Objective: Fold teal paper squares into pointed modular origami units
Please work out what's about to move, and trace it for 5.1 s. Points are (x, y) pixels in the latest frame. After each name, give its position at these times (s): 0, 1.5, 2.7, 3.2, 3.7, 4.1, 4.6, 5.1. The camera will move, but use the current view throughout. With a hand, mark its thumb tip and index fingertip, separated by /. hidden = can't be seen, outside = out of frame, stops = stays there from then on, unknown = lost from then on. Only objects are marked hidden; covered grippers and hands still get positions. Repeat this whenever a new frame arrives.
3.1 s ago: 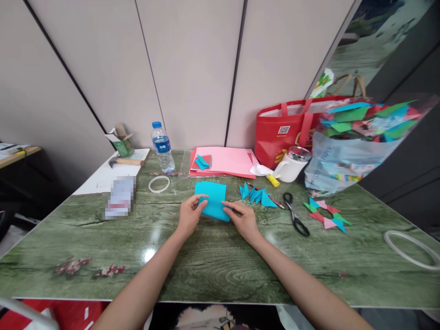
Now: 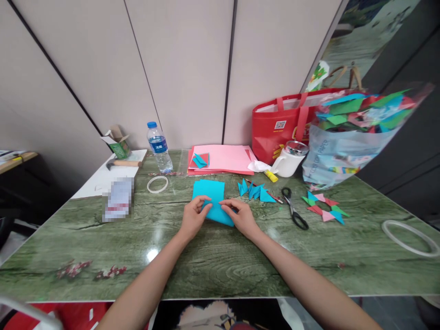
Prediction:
teal paper square: (219, 214) (219, 207) (218, 204) (215, 207) (222, 216) (220, 226) (217, 235) (217, 233)
left hand: (213, 205)/(211, 201) (220, 210)/(216, 219) (218, 208)/(213, 221) (211, 205)/(203, 215) (220, 213)/(212, 225) (220, 219)/(210, 226) (217, 227)/(208, 231) (218, 224)/(207, 229)
right hand: (223, 207)/(219, 205) (223, 206)/(222, 198) (218, 216)/(221, 201) (227, 203)/(224, 197) (221, 214)/(222, 195) (220, 218)/(219, 203) (219, 222)/(219, 219) (226, 213)/(227, 208)

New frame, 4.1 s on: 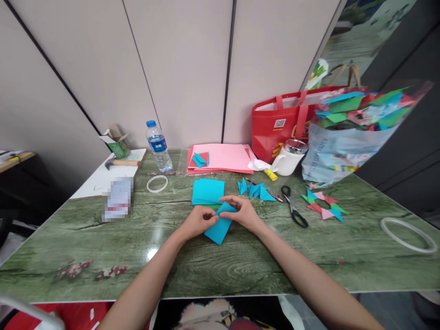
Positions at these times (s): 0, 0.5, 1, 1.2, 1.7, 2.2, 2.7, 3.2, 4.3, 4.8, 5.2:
teal paper square: (221, 225) (217, 234) (217, 231) (217, 212) (216, 204) (215, 203) (216, 205) (217, 206) (218, 202) (217, 205) (218, 207)
left hand: (220, 218)/(211, 225) (217, 226)/(209, 230) (219, 222)/(207, 228) (214, 207)/(206, 217) (213, 204)/(208, 196) (218, 208)/(215, 198) (216, 206)/(214, 206) (212, 205)/(213, 204) (216, 205)/(214, 203) (216, 206)/(213, 204) (215, 205)/(212, 206)
right hand: (221, 217)/(219, 202) (219, 221)/(219, 218) (226, 212)/(228, 207) (233, 196)/(231, 196) (222, 206)/(224, 206) (218, 214)/(217, 203) (221, 209)/(221, 199) (225, 203)/(225, 205) (224, 207)/(226, 195) (222, 208)/(224, 198) (224, 206)/(223, 200)

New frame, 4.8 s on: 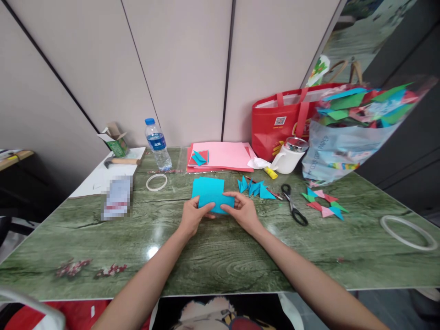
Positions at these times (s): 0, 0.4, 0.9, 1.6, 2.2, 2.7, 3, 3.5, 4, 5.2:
left hand: (215, 204)/(212, 203) (214, 203)/(211, 204) (214, 203)/(211, 204) (218, 207)/(212, 210) (212, 200)/(213, 205) (211, 200)/(212, 205) (212, 200)/(211, 207) (212, 201)/(213, 206) (211, 200)/(209, 208) (222, 209)/(220, 211)

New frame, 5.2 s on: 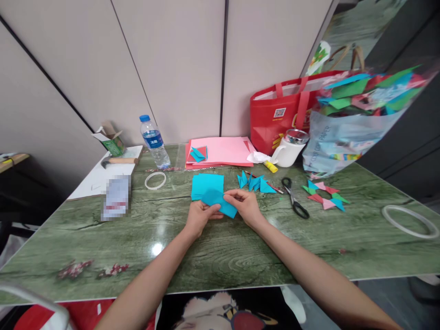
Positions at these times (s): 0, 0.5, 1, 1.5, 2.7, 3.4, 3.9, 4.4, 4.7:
teal paper square: (220, 204) (220, 203) (220, 203) (220, 204) (221, 197) (214, 192) (220, 195) (216, 192) (213, 191)
left hand: (222, 206)/(220, 207) (221, 205)/(220, 206) (221, 205)/(221, 205) (220, 208)/(216, 189) (216, 204)/(218, 199) (212, 199)/(210, 190) (216, 205)/(215, 190) (212, 203)/(209, 181) (206, 200)/(202, 178)
right hand: (225, 197)/(224, 196) (225, 197)/(224, 195) (225, 197)/(224, 194) (224, 199)/(222, 196) (220, 206)/(224, 200) (227, 197)/(222, 186) (223, 204)/(223, 193) (227, 197)/(225, 189) (232, 187)/(225, 187)

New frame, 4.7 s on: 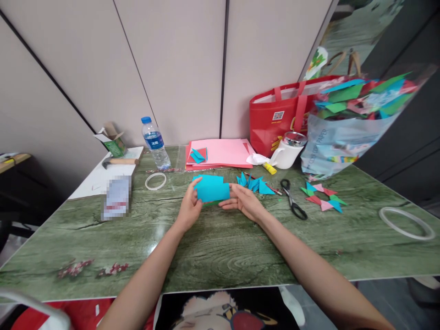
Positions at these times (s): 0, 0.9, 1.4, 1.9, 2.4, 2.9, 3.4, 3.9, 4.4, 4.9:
teal paper square: (213, 192) (212, 205) (220, 201) (224, 194) (219, 195) stops
left hand: (206, 201)/(202, 179) (216, 203)/(217, 196) (209, 202)/(211, 184) (222, 225)/(221, 193) (218, 208)/(214, 188) (219, 208)/(210, 191) (215, 203)/(214, 201) (216, 203)/(213, 203) unknown
right hand: (232, 188)/(225, 188) (223, 214)/(212, 202) (229, 194)/(223, 192) (233, 189)/(235, 188) (226, 207)/(222, 190) (217, 213)/(219, 196) (218, 211)/(221, 196) (218, 210)/(221, 197) (217, 209)/(220, 199) (215, 208)/(220, 199)

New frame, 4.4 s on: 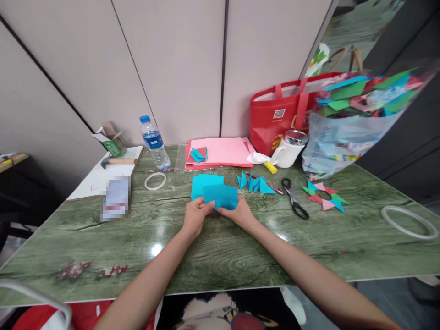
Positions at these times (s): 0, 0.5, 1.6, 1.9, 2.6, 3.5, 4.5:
teal paper square: (221, 197) (221, 195) (216, 196) (216, 194) (215, 189) (220, 189) (221, 188)
right hand: (217, 208)/(220, 198) (215, 208)/(221, 198) (222, 204)/(223, 195) (226, 198)/(237, 194) (220, 211)/(216, 203) (223, 200)/(234, 187) (222, 201)/(234, 184)

